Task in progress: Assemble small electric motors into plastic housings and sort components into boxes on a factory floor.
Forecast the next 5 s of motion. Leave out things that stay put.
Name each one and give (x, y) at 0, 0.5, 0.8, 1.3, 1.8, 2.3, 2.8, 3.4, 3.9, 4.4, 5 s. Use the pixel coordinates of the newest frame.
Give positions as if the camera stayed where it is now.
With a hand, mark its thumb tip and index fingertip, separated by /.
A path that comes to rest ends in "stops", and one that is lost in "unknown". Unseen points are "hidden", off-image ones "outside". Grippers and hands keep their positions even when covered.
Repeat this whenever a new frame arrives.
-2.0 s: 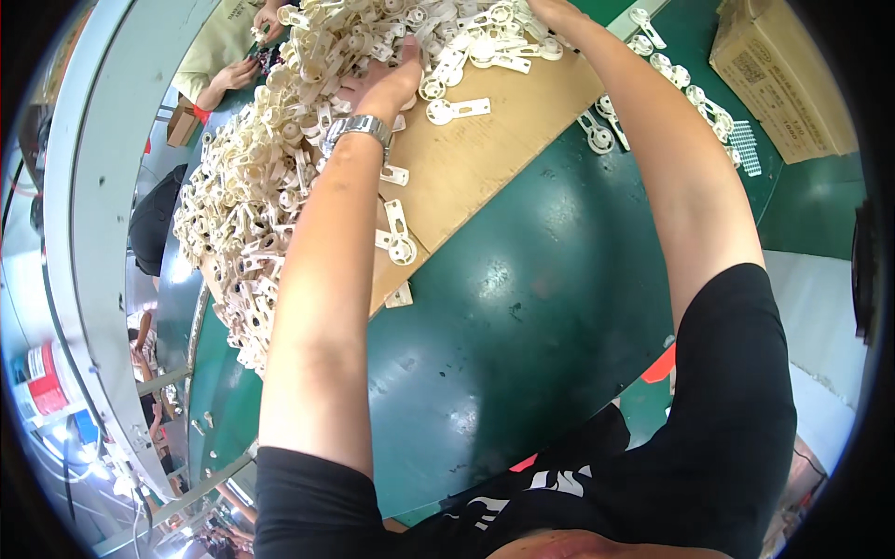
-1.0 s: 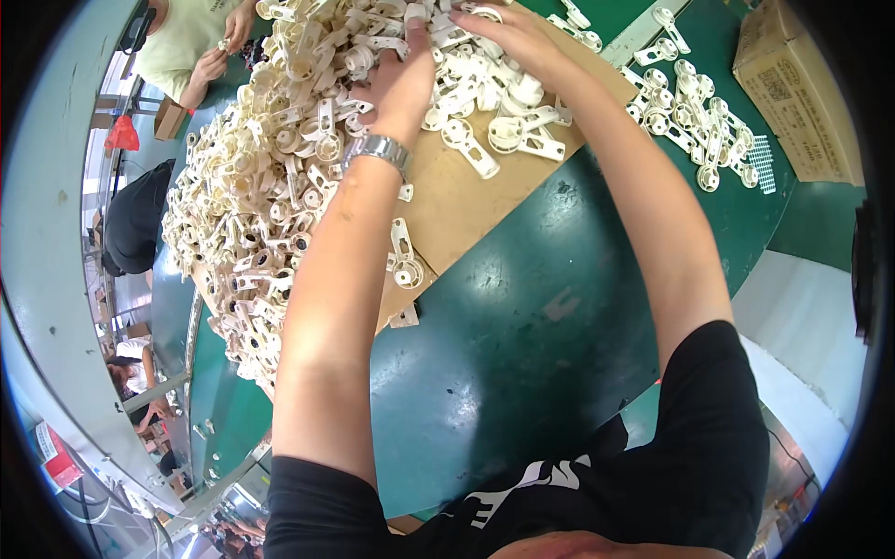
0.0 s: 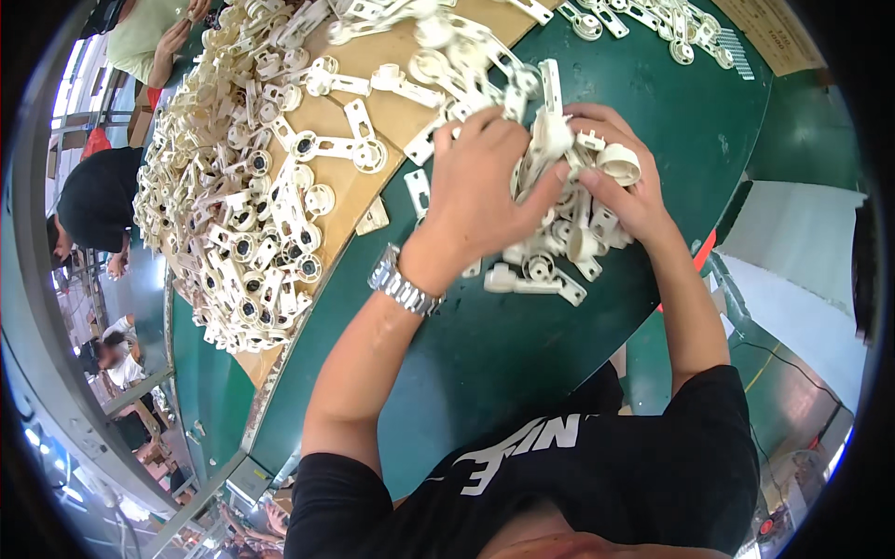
bunch of white plastic housings: (538, 189) (512, 277) (486, 316) (442, 337) (439, 329) (442, 314) (428, 319) (347, 377) (329, 399) (324, 409) (333, 421)
left hand: (557, 173)/(525, 151) (508, 262)/(487, 249) (449, 327)/(429, 317) (537, 434)/(551, 408) (496, 400)/(501, 386) (490, 398)/(495, 381) (485, 400)/(468, 378) (391, 437)/(360, 430) (466, 458)/(453, 446) (407, 424)/(393, 420) (418, 435)/(421, 430)
right hand: (579, 175)/(565, 129) (532, 261)/(527, 215) (476, 312)/(470, 268) (490, 92)/(482, 61) (482, 227)/(465, 195) (422, 201)/(417, 186) (395, 245)/(381, 217) (311, 343)/(310, 322) (300, 345)/(299, 319) (414, 406)/(394, 382) (537, 323)/(538, 308)

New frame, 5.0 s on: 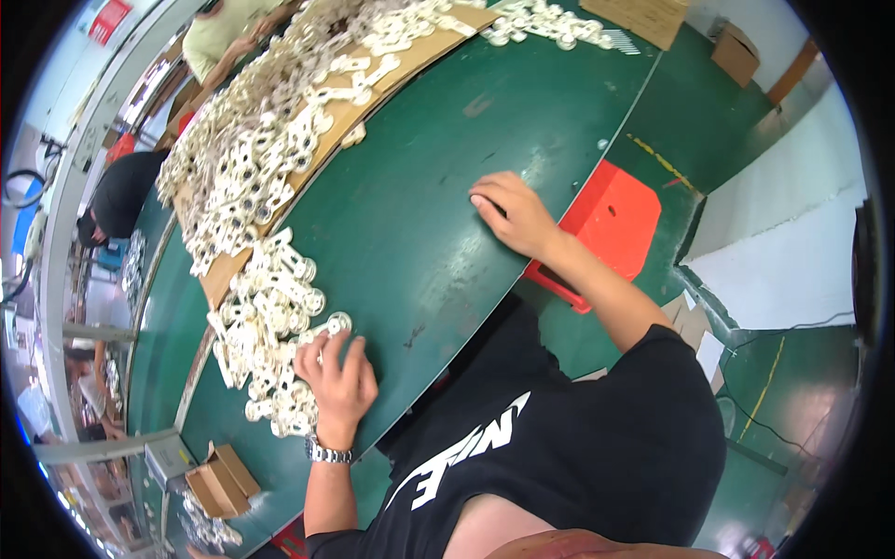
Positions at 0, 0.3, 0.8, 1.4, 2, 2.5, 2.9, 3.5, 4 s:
left hand: (357, 358)/(359, 341) (461, 249)/(467, 224) (494, 174)/(496, 159) (491, 181)/(490, 156) (456, 180)/(467, 145) (465, 194)/(455, 156) (473, 220)/(451, 170) outside outside
right hand: (470, 204)/(470, 196) (476, 192)/(475, 189) (500, 170)/(498, 149) (489, 194)/(498, 160) (676, 341)/(674, 330) (776, 382)/(769, 383) (787, 194)/(781, 197) outside outside

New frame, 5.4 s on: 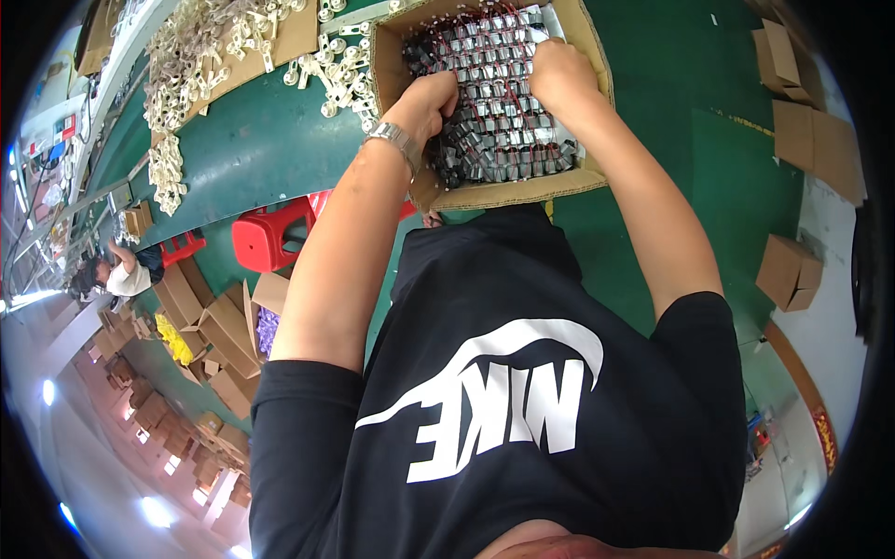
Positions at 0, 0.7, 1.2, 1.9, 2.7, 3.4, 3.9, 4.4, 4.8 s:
left hand: (447, 98)/(438, 97) (448, 101)/(437, 96) (430, 67)/(438, 92) (432, 70)/(429, 72) (474, 115)/(420, 104) (483, 122)/(420, 104) (533, 136)/(435, 99) (548, 118)/(442, 92) (530, 124)/(462, 103)
right hand: (539, 71)/(544, 58) (537, 71)/(538, 66) (537, 74)/(548, 60) (493, 17)/(505, 17) (497, 26)/(488, 11) (439, 69)/(467, 33) (433, 73)/(433, 36) (538, 91)/(456, 63) (555, 101)/(463, 74)

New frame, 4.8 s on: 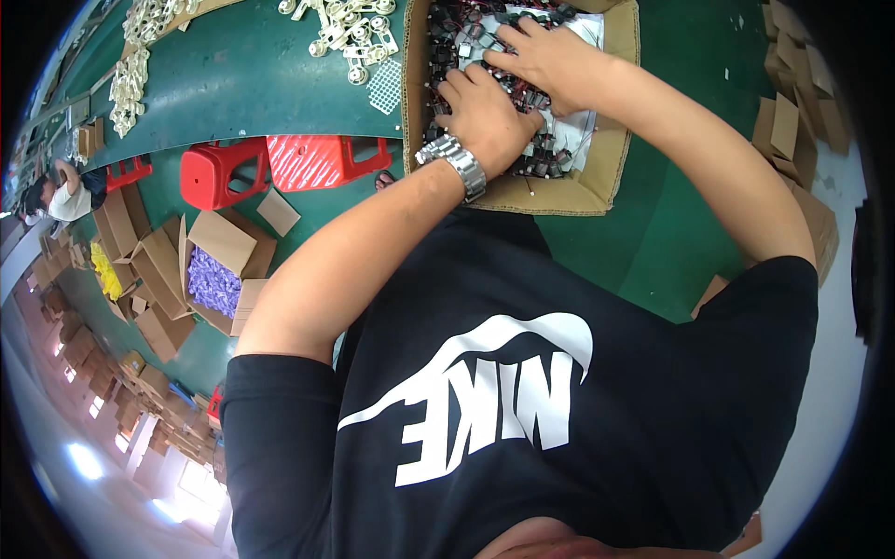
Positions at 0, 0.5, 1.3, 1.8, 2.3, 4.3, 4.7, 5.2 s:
large bunch of small wired motors: (510, 81) (508, 72) outside (146, 51) (195, 47) stops
handful of small wired motors: hidden hidden (535, 156) (535, 156) (535, 156) (535, 156) (535, 156) (516, 154)
left hand: (537, 123)/(474, 79) (523, 94)/(484, 68) (518, 3)/outside (159, 42)/(154, 24) (198, 50)/(191, 41) (345, 132)/(348, 122) (219, 67)/(183, 68) (476, 152)/(480, 121)
right hand: (569, 109)/(487, 52) (530, 87)/(492, 45) outside (140, 42)/(128, 39) (207, 54)/(198, 37) outside outside (497, 176)/(511, 126)

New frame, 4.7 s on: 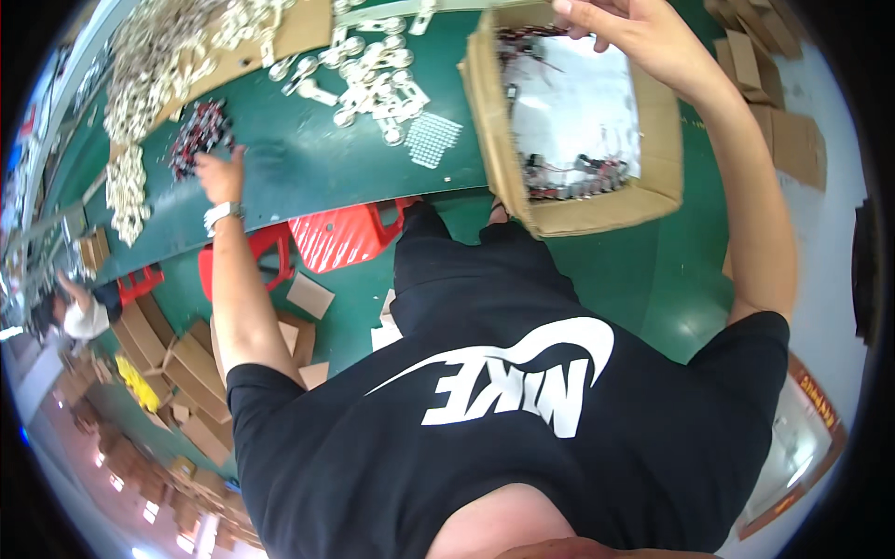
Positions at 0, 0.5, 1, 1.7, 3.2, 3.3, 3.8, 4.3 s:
handful of small wired motors: (552, 183) (555, 178) (537, 186) (539, 179) (267, 131) (260, 127) (228, 143) (237, 135)
handful of small wired motors: (601, 175) (588, 179) (572, 181) (550, 184) (425, 1) (307, 17) (223, 120) (228, 109)
left hand: (236, 145)/(197, 150) (551, 185)/(549, 156) (542, 195)/(531, 182) (546, 178)/(538, 177) (249, 123)/(265, 128) (241, 121)/(257, 126) (218, 134)/(211, 137) (224, 178)/(216, 175)
right hand: (554, 12)/(548, 9) (575, 204)/(568, 154) (567, 195)/(568, 176) (549, 199)/(550, 181) outside (255, 16)/(286, 28) (202, 108)/(219, 96) (249, 93)/(250, 71)

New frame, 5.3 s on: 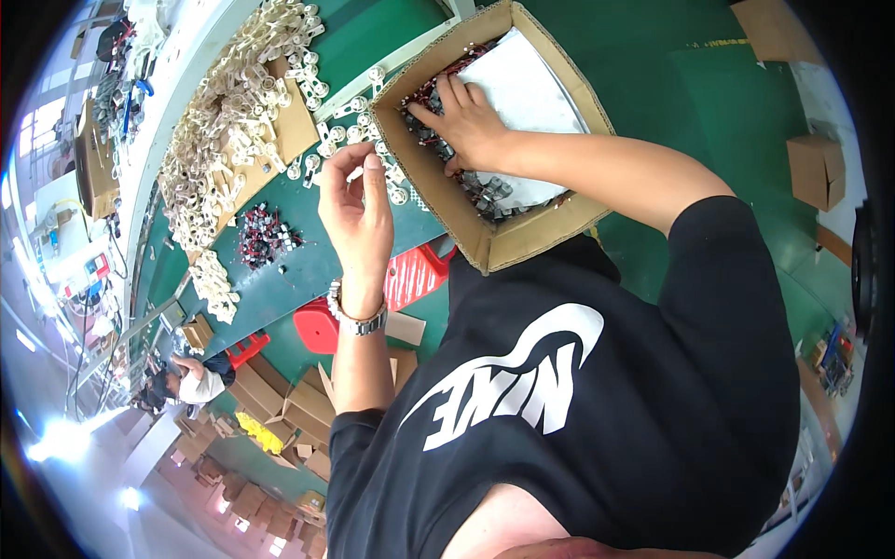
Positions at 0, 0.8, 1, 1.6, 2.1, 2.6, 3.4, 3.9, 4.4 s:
handful of small wired motors: (427, 119) (420, 125) (434, 126) (505, 86) (515, 98) (539, 96) (380, 137) (276, 227) (282, 219)
handful of small wired motors: (485, 193) (485, 193) (485, 193) (472, 183) (464, 179) (463, 171) (321, 240) (269, 276) (288, 240)
left hand: (373, 159)/(370, 146) (385, 190)/(382, 178) (386, 182)/(384, 168) (483, 188)/(456, 159) (469, 180)/(451, 165) (471, 176)/(472, 178) (337, 254)/(330, 254) (282, 274)/(287, 281) (290, 238)/(299, 243)
right hand: (454, 167)/(410, 101) (437, 147)/(417, 131) (434, 140)/(423, 118) (488, 102)/(479, 79) (491, 112)/(476, 85) (515, 100)/(505, 77) (413, 64)/(392, 40) (278, 194)/(276, 182) (280, 195)/(283, 191)

